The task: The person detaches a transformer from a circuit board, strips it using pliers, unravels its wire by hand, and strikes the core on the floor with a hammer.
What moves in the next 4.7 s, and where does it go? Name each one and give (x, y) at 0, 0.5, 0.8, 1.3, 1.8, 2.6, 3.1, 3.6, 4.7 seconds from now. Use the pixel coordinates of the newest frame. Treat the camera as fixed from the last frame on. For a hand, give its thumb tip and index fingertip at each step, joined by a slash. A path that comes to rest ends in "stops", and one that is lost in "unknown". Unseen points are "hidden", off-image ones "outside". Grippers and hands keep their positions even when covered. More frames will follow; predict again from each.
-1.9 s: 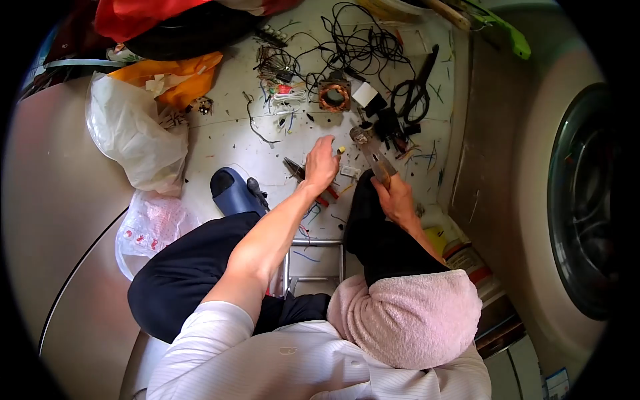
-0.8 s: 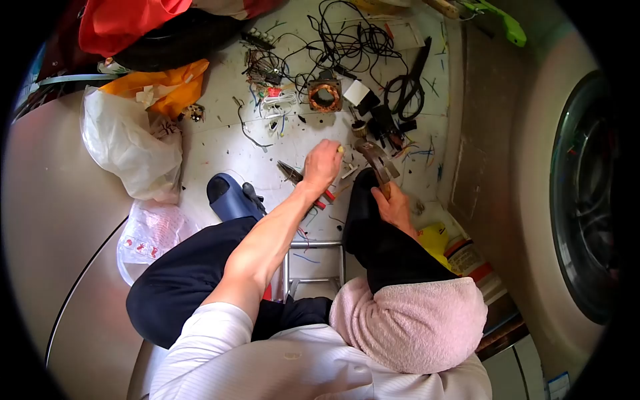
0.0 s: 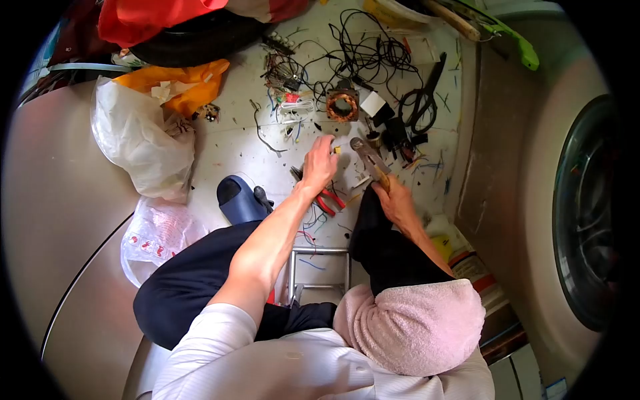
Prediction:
claw hammer with wooden handle: (370, 160) (374, 165) (372, 164) (368, 160) (368, 161) (368, 158) (359, 160) (379, 162) (376, 172)
small yellow transformer core: (338, 150) (337, 144) (341, 142) (340, 143) (341, 143) (340, 144) (346, 142) (351, 139) (346, 148)
left hand: (335, 153)/(333, 138) (338, 148)/(337, 139) (341, 146)/(340, 139) (338, 148)/(338, 139) (337, 149)/(338, 140) (336, 149)/(335, 137) (335, 149)/(331, 134) (350, 145)/(349, 133) (337, 146)/(338, 136)

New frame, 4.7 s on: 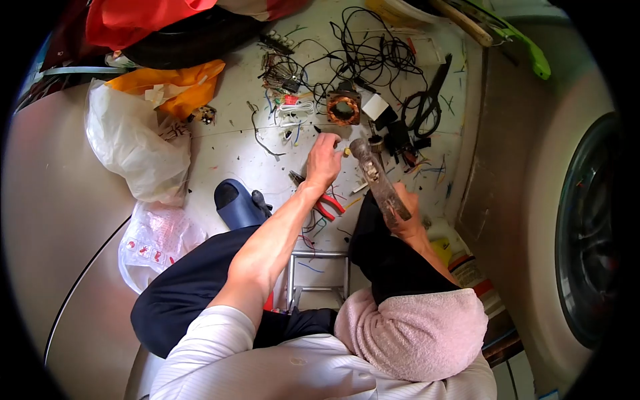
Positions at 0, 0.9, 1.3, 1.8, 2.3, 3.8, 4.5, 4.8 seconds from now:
claw hammer with wooden handle: (378, 179) (394, 170) (395, 169) (395, 168) (373, 171) (368, 160) (373, 163) (365, 155)
small yellow transformer core: (347, 152) (359, 142) (365, 137) (350, 139) (336, 142) (336, 142) (337, 146) (333, 150)
left hand: (338, 150)/(338, 140) (365, 141)/(368, 132) (357, 145)/(359, 134) (357, 143)/(358, 134) (338, 146)/(337, 136) (333, 148)/(329, 133) (336, 155)/(332, 136) (330, 156)/(330, 140)
right hand: (381, 196)/(385, 188) (394, 201)/(398, 197) (393, 199)/(397, 195) (391, 198)/(396, 197) (378, 197)/(385, 196) (375, 187)/(381, 180) (375, 184)/(380, 178) (369, 179)/(378, 177)

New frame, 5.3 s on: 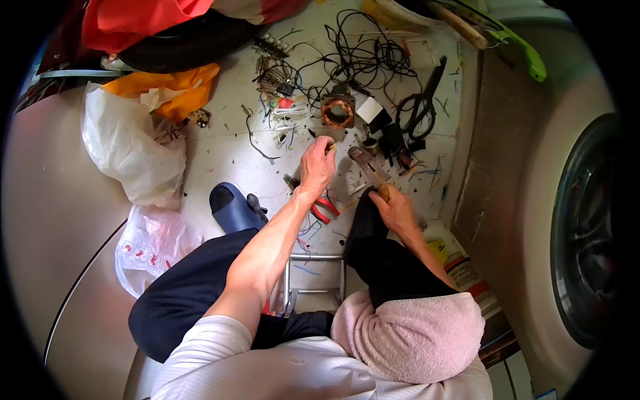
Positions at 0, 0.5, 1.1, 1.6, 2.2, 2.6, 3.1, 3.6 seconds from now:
claw hammer with wooden handle: (370, 168) (369, 170) (363, 163) (366, 162) (377, 162) (376, 161) (356, 167) (378, 165)
right hand: (373, 194)/(382, 193) (373, 195)/(381, 196) (369, 190)/(378, 187) (372, 185)/(379, 181) (378, 187)/(382, 180) (379, 188)/(385, 186) (367, 190)/(374, 186) (378, 190)/(384, 186)

